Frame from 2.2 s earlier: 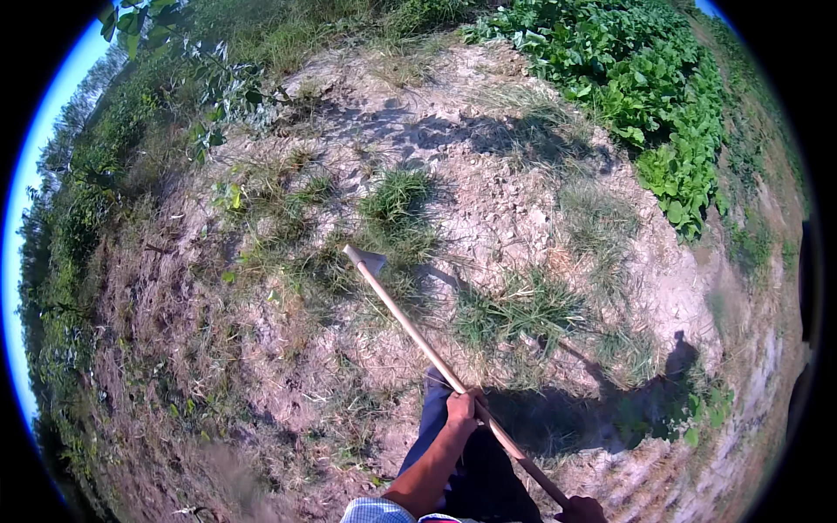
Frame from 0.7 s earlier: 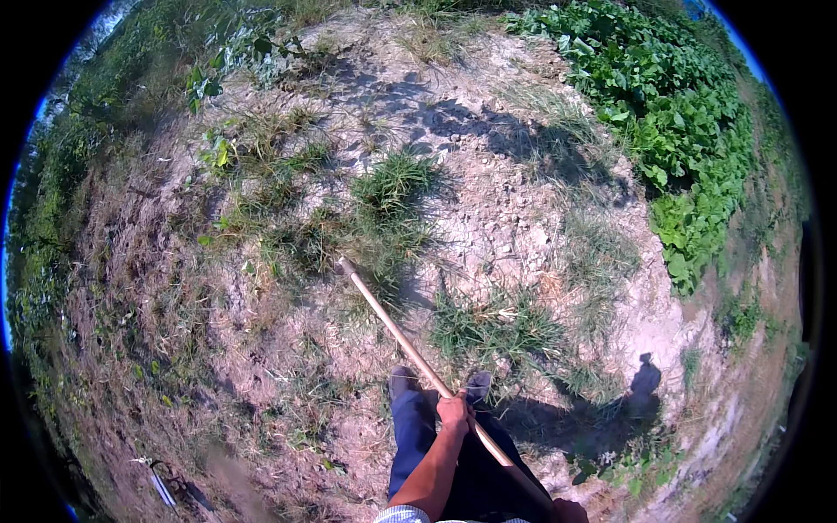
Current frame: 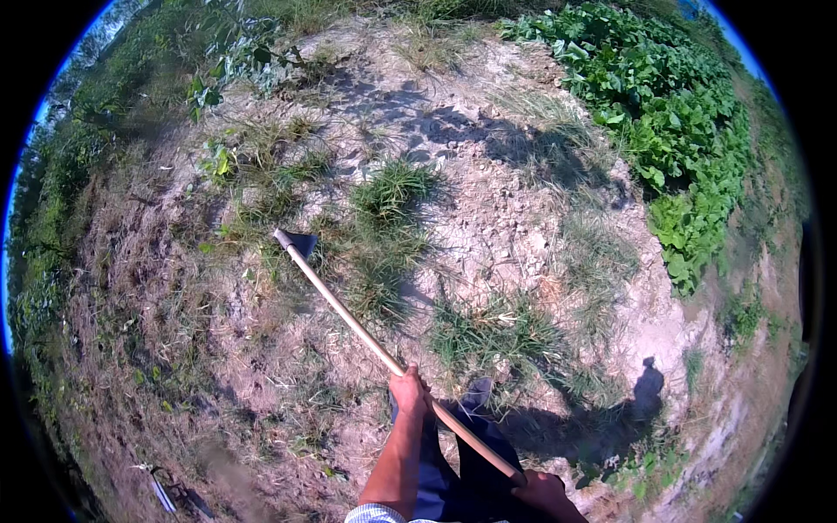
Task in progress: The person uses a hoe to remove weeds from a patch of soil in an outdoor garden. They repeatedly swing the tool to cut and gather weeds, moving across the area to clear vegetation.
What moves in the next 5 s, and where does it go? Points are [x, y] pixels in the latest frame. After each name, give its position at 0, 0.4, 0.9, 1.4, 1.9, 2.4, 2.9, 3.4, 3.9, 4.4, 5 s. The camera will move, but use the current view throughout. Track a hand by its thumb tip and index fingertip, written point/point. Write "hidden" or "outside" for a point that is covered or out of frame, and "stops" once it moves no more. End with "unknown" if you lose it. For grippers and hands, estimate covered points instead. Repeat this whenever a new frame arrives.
long wooden-handled hoe: [382, 356] [420, 373] [449, 391] [388, 363] [463, 394] [459, 397] [464, 397] [513, 402] [523, 392] [443, 339] [340, 234]
small grass weed clump: [379, 290] [379, 290] [404, 307] [408, 313] [447, 317] [447, 321] [450, 322] [450, 322] hidden hidden hidden
left hand: [415, 366]/[416, 375] [468, 398]/[465, 402] [496, 425]/[494, 432] [425, 376]/[425, 384] [509, 420]/[507, 426] [499, 419]/[499, 428] [501, 415]/[502, 420] [540, 406]/[540, 416] [538, 398]/[535, 408] [472, 356]/[476, 359] [370, 250]/[368, 257]
right hand: [516, 491]/[529, 484] [554, 516]/[566, 512] outside [530, 496]/[540, 491] outside outside outside [637, 507]/[649, 498] [644, 496]/[649, 492] [589, 470]/[599, 465] [446, 408]/[465, 408]

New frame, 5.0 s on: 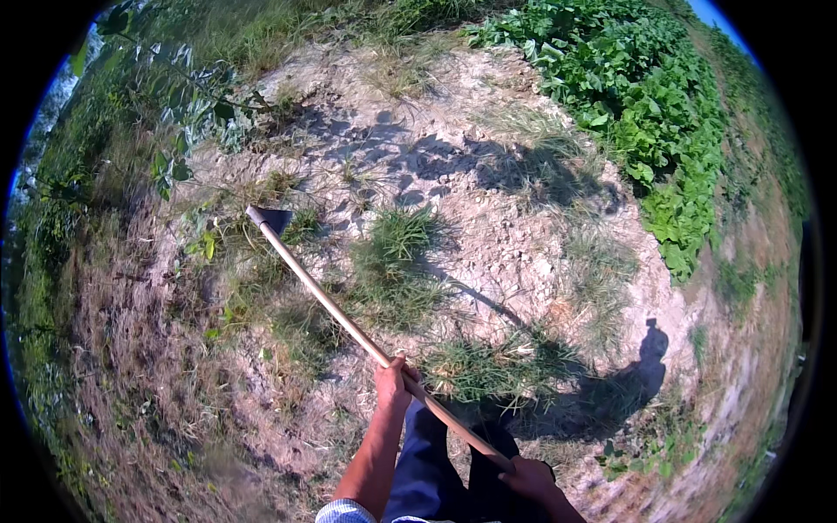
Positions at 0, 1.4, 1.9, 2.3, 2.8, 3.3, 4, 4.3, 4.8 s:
long wooden-handled hoe: [366, 344] [425, 384] [452, 414] [409, 394] [464, 413] [486, 415] [459, 413] [517, 422] [479, 412]
left hand: [401, 355]/[400, 362] [466, 401]/[465, 407] [488, 427]/[486, 433] [437, 399]/[437, 405] [497, 420]/[495, 425] [507, 416]/[507, 422] [486, 415]/[485, 420] [543, 427]/[541, 431] [498, 410]/[496, 416]
right hand: [500, 478]/[514, 470] [556, 509]/[567, 508] outside [541, 508]/[550, 504] [591, 522]/[602, 517] [602, 522]/[614, 515] [581, 520]/[592, 513] outside [586, 515]/[596, 511]

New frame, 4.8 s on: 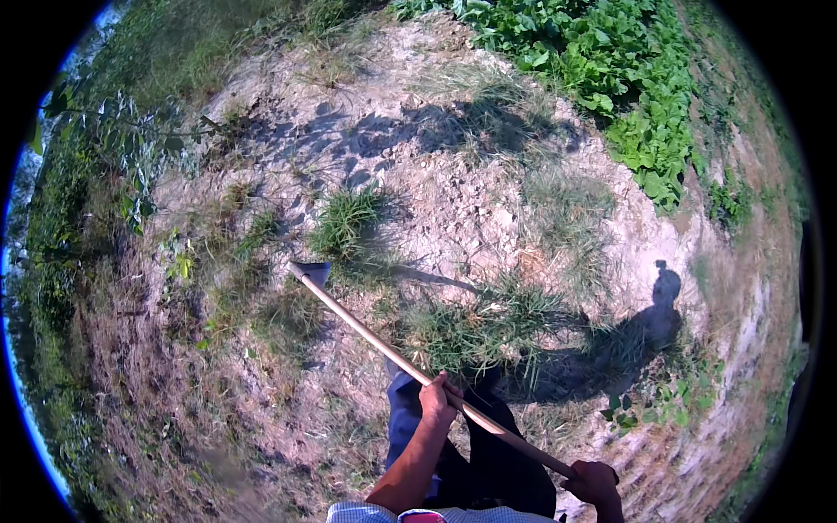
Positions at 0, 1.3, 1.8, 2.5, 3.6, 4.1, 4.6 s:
long wooden-handled hoe: [418, 375] [402, 368] [379, 334] [390, 361] [310, 327] [331, 340] [310, 311]
left hand: [444, 372]/[443, 378] [435, 395]/[432, 403] [413, 367]/[410, 375] [433, 393]/[430, 399] [346, 341]/[342, 348] [372, 364]/[370, 371] [353, 339]/[351, 349]
right hand: [563, 486]/[577, 481] outside outside outside [445, 499]/[462, 490] [410, 490]/[435, 486] [420, 466]/[439, 465]

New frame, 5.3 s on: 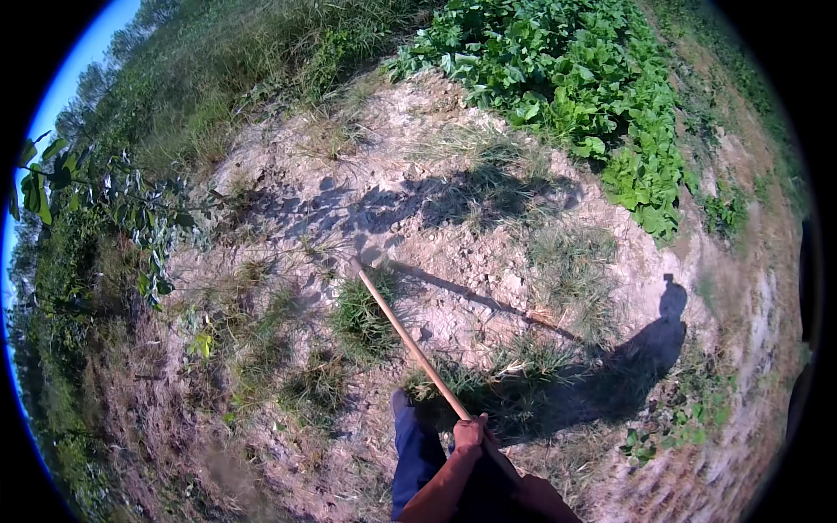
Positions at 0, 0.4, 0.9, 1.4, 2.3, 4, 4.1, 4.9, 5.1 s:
long wooden-handled hoe: [435, 379] [409, 360] [323, 295] [378, 345] [375, 343] [393, 351] [392, 349] [387, 264] [405, 304]
left hand: [486, 415]/[483, 425] [442, 382]/[440, 390] [349, 299]/[349, 309] [414, 363]/[412, 368] [411, 363]/[409, 368] [425, 366]/[422, 373] [424, 367]/[421, 374] [388, 257]/[390, 263] [406, 287]/[408, 293]
right hand: [512, 497]/[525, 488] [500, 499]/[514, 497] [437, 430]/[453, 428] [488, 487]/[506, 486] [484, 492]/[504, 490] [475, 495]/[491, 493] [475, 496]/[490, 491] [476, 249]/[475, 230] [501, 368]/[506, 340]

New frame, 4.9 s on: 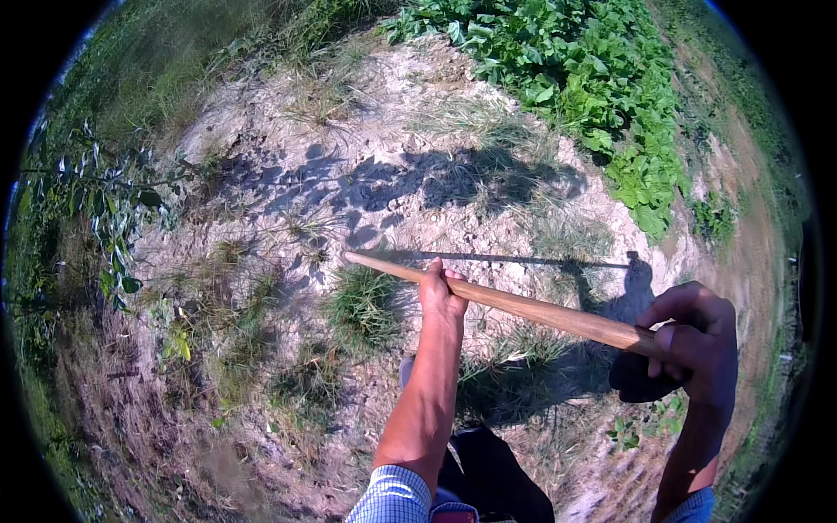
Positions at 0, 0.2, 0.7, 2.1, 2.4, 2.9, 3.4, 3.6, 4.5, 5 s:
long wooden-handled hoe: [484, 295] [491, 336] [421, 365] [453, 358] [468, 370] [457, 362] [464, 361] [438, 332] [505, 387] [504, 395]
green grass weed tuft: hidden hidden hidden hidden hidden hidden [435, 283] [435, 283] [441, 290] [462, 287]
left hand: [443, 263]/[446, 269] [460, 298]/[463, 305] [450, 375]/[448, 385] [477, 372]/[474, 380] [501, 392]/[497, 399] [481, 381]/[478, 387] [503, 391]/[499, 396] [469, 353]/[466, 362] [535, 412]/[529, 418] [508, 394]/[506, 401]
right hand: [669, 351]/[661, 322] [635, 435]/[629, 402] [536, 496]/[543, 496] [543, 506]/[555, 500] [556, 521]/[567, 516] [547, 509]/[555, 504] [561, 515]/[567, 512] [530, 491]/[539, 485] outside [587, 521]/[593, 513]

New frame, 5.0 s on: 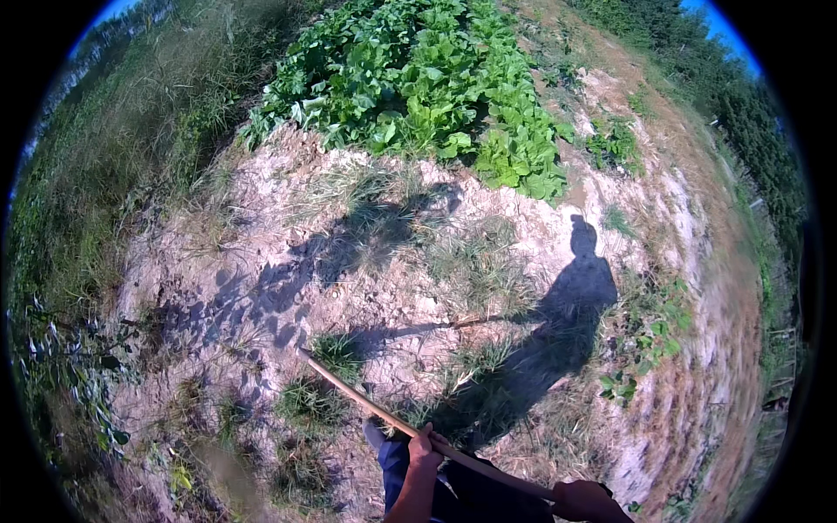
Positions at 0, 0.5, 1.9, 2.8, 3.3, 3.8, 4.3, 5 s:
long wooden-handled hoe: [408, 429] [460, 434] [370, 456] [368, 457] [304, 451] [363, 457] [279, 454] [324, 459]
green grass weed tuft: [337, 356] [379, 358] [412, 363] stops
left hand: [429, 424]/[429, 431] [461, 418]/[465, 424] [387, 443]/[390, 448] [374, 445]/[376, 451] [308, 439]/[314, 445] [373, 446]/[376, 453] [297, 444]/[300, 451] [345, 449]/[346, 454]
right hand: [552, 510]/[561, 499] [617, 503]/[626, 493] [536, 494]/[545, 488] [499, 503]/[508, 499] [475, 486]/[480, 481] [511, 503]/[520, 496] [458, 491]/[469, 480] [501, 491]/[513, 483]

